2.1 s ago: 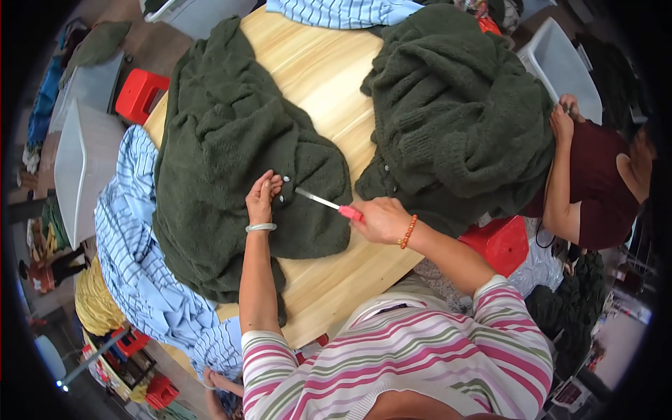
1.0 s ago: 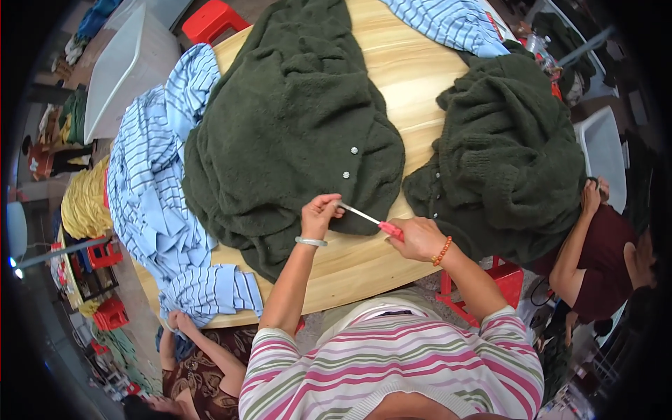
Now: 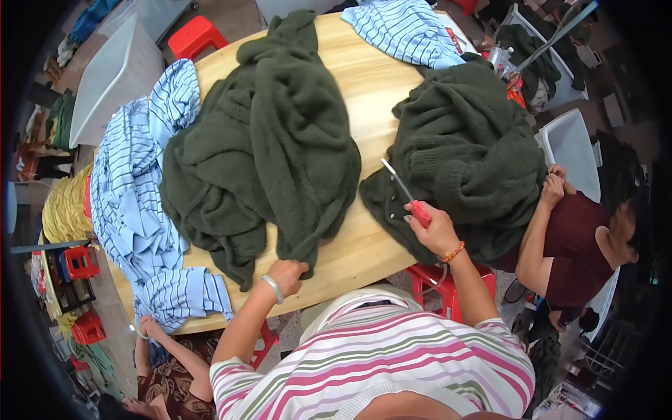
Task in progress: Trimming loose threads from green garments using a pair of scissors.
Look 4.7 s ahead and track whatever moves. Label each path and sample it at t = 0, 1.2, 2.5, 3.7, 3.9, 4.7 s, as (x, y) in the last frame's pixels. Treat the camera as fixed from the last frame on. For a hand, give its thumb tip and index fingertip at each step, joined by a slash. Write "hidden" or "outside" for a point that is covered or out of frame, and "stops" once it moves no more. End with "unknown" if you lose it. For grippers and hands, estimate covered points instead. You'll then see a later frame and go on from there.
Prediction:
red-handled scissors: (413, 203) (395, 204) (350, 211) (371, 231) (376, 237) (372, 249)
dark green buttoned cardigan: (299, 152) (283, 146) (286, 149) stops
left hand: (299, 279)/(303, 272) (284, 268)/(278, 263) (289, 174)/(289, 171) (301, 206)/(295, 200) (316, 220)/(303, 213) (296, 211)/(296, 203)
right hand: (409, 217)/(410, 206) (398, 220)/(399, 208) (362, 230)/(368, 226) (379, 245)/(379, 235) (383, 250)/(382, 240) (381, 260)/(378, 250)

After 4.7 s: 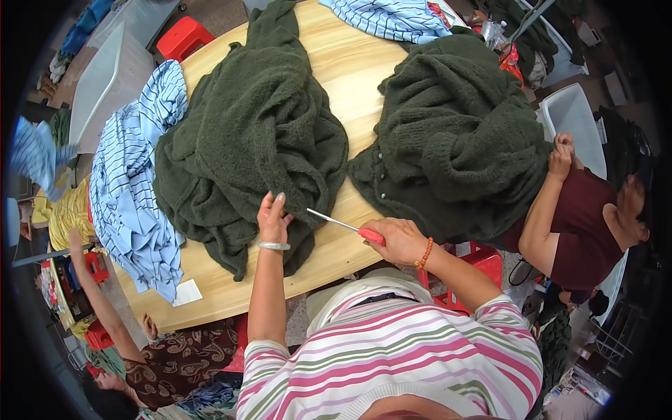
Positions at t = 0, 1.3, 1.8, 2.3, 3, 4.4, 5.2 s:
red-handled scissors: (359, 231) (351, 230) (362, 230) (395, 222) (442, 210) (369, 195) (328, 178)
dark green buttoned cardigan: (271, 136) (270, 135) (274, 136) (451, 110) (449, 105) stops
dark green buttoned cardigan: hidden hidden hidden (228, 165) (263, 141) (270, 180) (250, 165)
bundle of blue striped garments: (126, 199) (126, 199) (126, 199) (126, 199) (126, 199) (126, 199) (124, 173)
left hand: (282, 197)/(281, 188) (293, 194)/(289, 190) (288, 201)/(281, 199) (458, 260)/(465, 241) (253, 126)/(237, 112) (275, 247)/(266, 235) (135, 207)/(109, 213)
right hand: (368, 242)/(366, 231) (366, 240)/(367, 230) (372, 242)/(375, 233) (505, 196)/(495, 183) (431, 224)/(433, 208) (372, 212)/(370, 194) (330, 192)/(332, 178)

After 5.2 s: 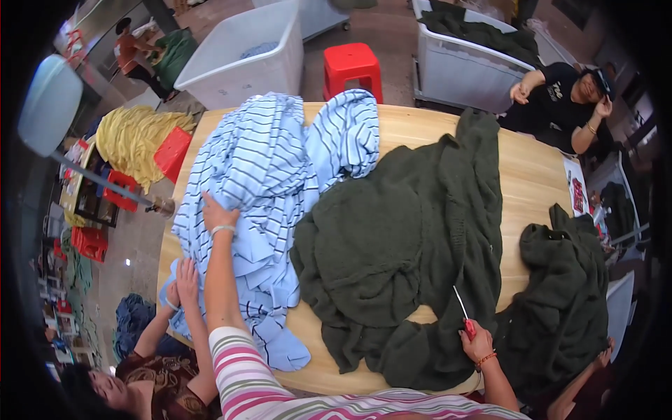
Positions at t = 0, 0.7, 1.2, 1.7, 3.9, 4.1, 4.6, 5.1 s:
red-handled scissors: (467, 319) (458, 314) (445, 313) (445, 318) (459, 361) (436, 331) (538, 277) (469, 332)
dark green buttoned cardigan: (394, 273) (394, 273) (394, 273) (394, 273) (381, 277) (380, 275) (413, 267) (406, 236)
bundle of blue striped garments: (252, 168) (221, 123) (501, 76) (557, 186) hidden hidden hidden hidden
left hand: (241, 211)/(203, 192) (130, 90)/(128, 75) unknown
right hand: (463, 332)/(469, 320) (454, 325)/(456, 312) (445, 328)/(445, 315) (447, 331)/(443, 318) (453, 373)/(456, 360) (431, 345)/(446, 325) (523, 302)/(524, 281) (464, 345)/(470, 333)

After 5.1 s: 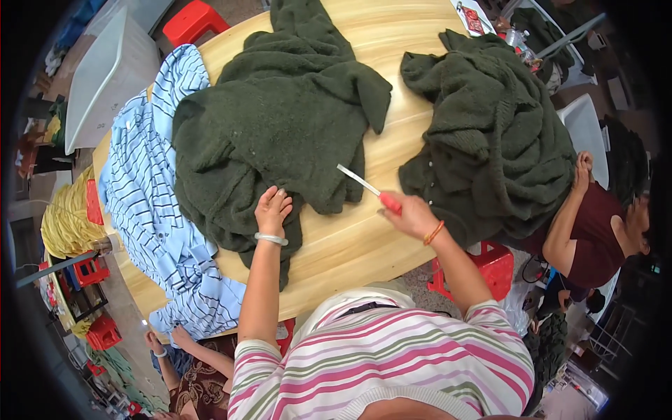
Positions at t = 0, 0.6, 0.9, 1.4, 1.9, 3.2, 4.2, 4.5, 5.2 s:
red-handled scissors: (381, 195) (326, 191) (313, 183) (304, 181) (292, 168) (338, 216) (386, 175) (372, 177) (353, 241)
dark green buttoned cardigan: (284, 136) (277, 131) (274, 130) (273, 131) (274, 129) (282, 130) (264, 154) (244, 189) (267, 173)
left hand: (281, 191)/(276, 186) (252, 151)/(247, 153) (250, 148)/(252, 151) (249, 156)/(252, 157) (245, 140)/(248, 143) (291, 173)/(287, 183) (344, 234)/(340, 238) (193, 259)/(190, 251) (269, 192)/(272, 182)
right hand: (382, 211)/(383, 196) (335, 207)/(332, 187) (323, 199)/(322, 181) (314, 199)/(314, 184) (303, 184)/(310, 174) (352, 233)/(355, 222) (387, 194)/(391, 185) (372, 195)/(377, 183) (365, 255)/(368, 245)

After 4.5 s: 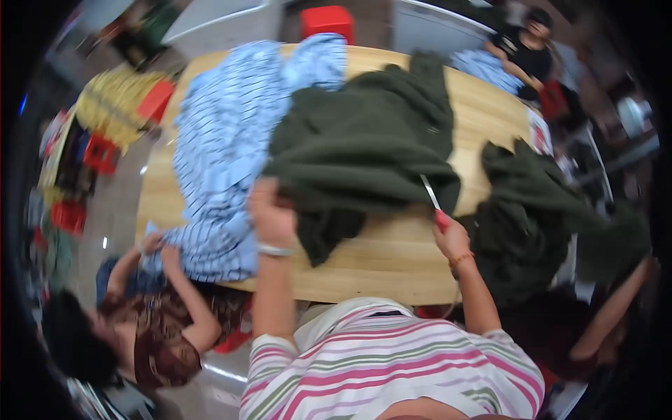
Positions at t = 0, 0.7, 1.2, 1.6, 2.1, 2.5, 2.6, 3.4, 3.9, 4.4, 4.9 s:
red-handled scissors: (439, 211) (395, 258) (458, 158) (439, 228) (456, 207) (489, 221) (475, 215) (425, 228) (419, 188) (405, 201) (425, 213)
dark green buttoned cardigan: (357, 157) (370, 163) (366, 92) (370, 123) (429, 131) (427, 151) (422, 168) (366, 164) (378, 149) (360, 160) (369, 160)
left hand: (271, 181)/(275, 173) (366, 176)/(368, 171) (249, 97)/(264, 89) (384, 189)/(371, 179) (440, 169)/(445, 174) (376, 64)/(384, 51) (381, 65)/(394, 64) (371, 161)/(359, 163) (386, 131)/(386, 131) (377, 150)/(378, 142) (377, 173)/(370, 158)
right hand: (434, 224)/(439, 218) (400, 273)/(403, 268) (457, 176)/(460, 165) (437, 241)/(437, 234) (450, 219)/(452, 210) (474, 214)/(475, 199) (463, 215)/(463, 203) (422, 243)/(425, 229) (419, 207)/(423, 200) (407, 217)/(410, 217) (426, 224)/(427, 219)

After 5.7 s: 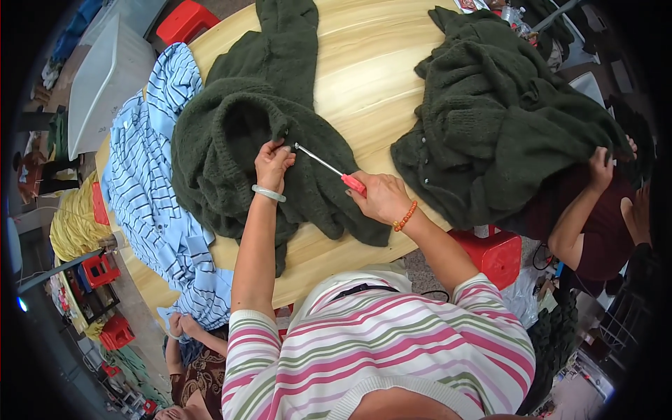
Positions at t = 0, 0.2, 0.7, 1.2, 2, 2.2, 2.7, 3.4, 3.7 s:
red-handled scissors: (343, 176) (348, 179) (347, 181) (352, 182) (362, 193) (361, 196) (359, 204) (366, 201) (351, 188)
left hand: (286, 143)/(284, 140) (293, 147)/(290, 144) (296, 150)/(288, 143) (281, 161)/(265, 151) (308, 154)/(306, 153) (311, 157)/(311, 157) (316, 169)/(315, 171) (277, 143)/(281, 142) (277, 143)/(277, 142)
right hand: (352, 192)/(357, 183) (357, 193)/(362, 187) (359, 196)/(365, 190) (361, 195)/(366, 188) (370, 207)/(374, 199) (372, 211)/(376, 204) (370, 221)/(378, 216) (374, 213)/(378, 204) (362, 205)/(366, 198)

